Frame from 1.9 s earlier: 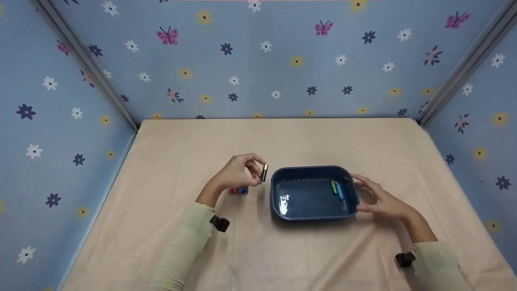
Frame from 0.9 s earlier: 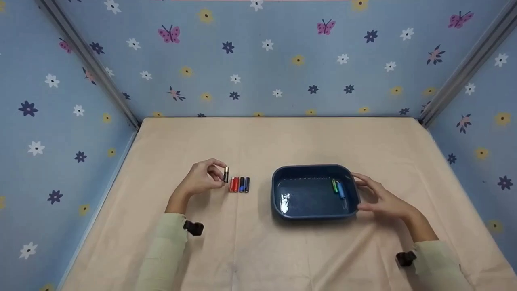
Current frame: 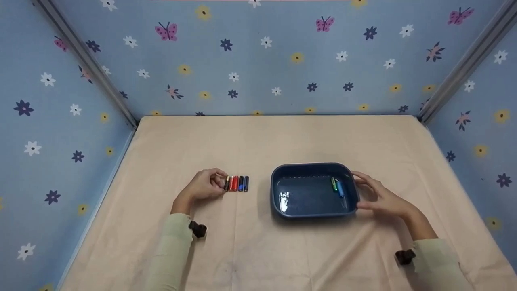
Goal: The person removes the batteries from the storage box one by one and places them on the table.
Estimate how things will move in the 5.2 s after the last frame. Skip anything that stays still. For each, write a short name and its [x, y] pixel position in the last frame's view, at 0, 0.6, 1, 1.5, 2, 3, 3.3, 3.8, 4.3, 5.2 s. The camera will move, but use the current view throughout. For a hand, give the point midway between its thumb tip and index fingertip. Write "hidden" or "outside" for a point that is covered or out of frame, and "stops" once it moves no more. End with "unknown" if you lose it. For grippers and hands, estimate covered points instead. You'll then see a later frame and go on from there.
left hand: [220, 181] [221, 179] [218, 165] [223, 153] [248, 157] [289, 165] [299, 167] [313, 172] [326, 176] [334, 178]

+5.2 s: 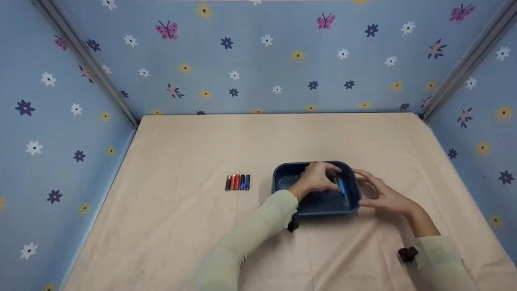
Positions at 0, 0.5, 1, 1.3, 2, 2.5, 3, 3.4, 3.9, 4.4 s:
green and yellow battery: [336, 182] [336, 182] [336, 182] [336, 182] [336, 182] [336, 183] [335, 183] [335, 181] [328, 177] [318, 178]
left hand: [335, 176] [335, 176] [332, 178] [331, 179] [332, 181] [331, 181] [331, 182] [330, 180] [324, 176] [313, 177]

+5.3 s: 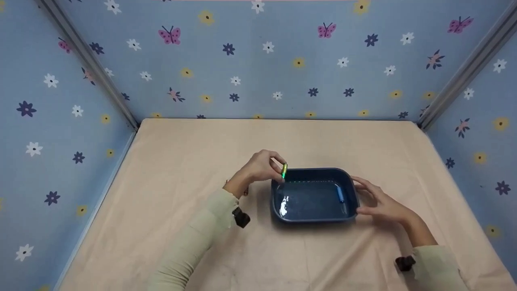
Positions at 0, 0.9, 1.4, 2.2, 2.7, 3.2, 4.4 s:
green and yellow battery: [284, 171] [245, 164] [223, 168] [220, 182] [223, 187] [222, 187] hidden
left hand: [279, 170] [240, 163] [218, 167] [216, 180] [218, 184] [217, 184] [235, 169]

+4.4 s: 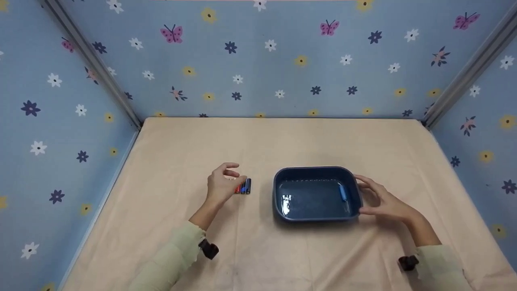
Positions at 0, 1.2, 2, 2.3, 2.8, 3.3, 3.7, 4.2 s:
left hand: [237, 167] [288, 176] [310, 180] [317, 174] [329, 178] [336, 182] [338, 183] [339, 186]

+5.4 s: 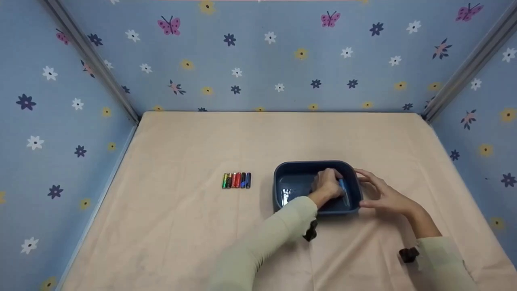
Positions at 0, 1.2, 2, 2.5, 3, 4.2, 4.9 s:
light blue battery: [343, 185] [343, 185] [342, 184] [340, 186] [336, 182] [311, 174] [290, 166]
left hand: [337, 181] [338, 183] [337, 182] [335, 184] [331, 180] [305, 172] [285, 165]

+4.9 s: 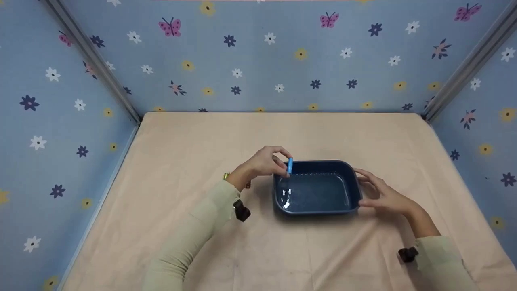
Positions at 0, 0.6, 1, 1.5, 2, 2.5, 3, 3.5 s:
light blue battery: [290, 166] [266, 160] [249, 159] [227, 160] [223, 168] [220, 176] [221, 180] [221, 180]
left hand: [285, 165] [261, 159] [243, 158] [223, 159] [217, 166] [215, 174] stops

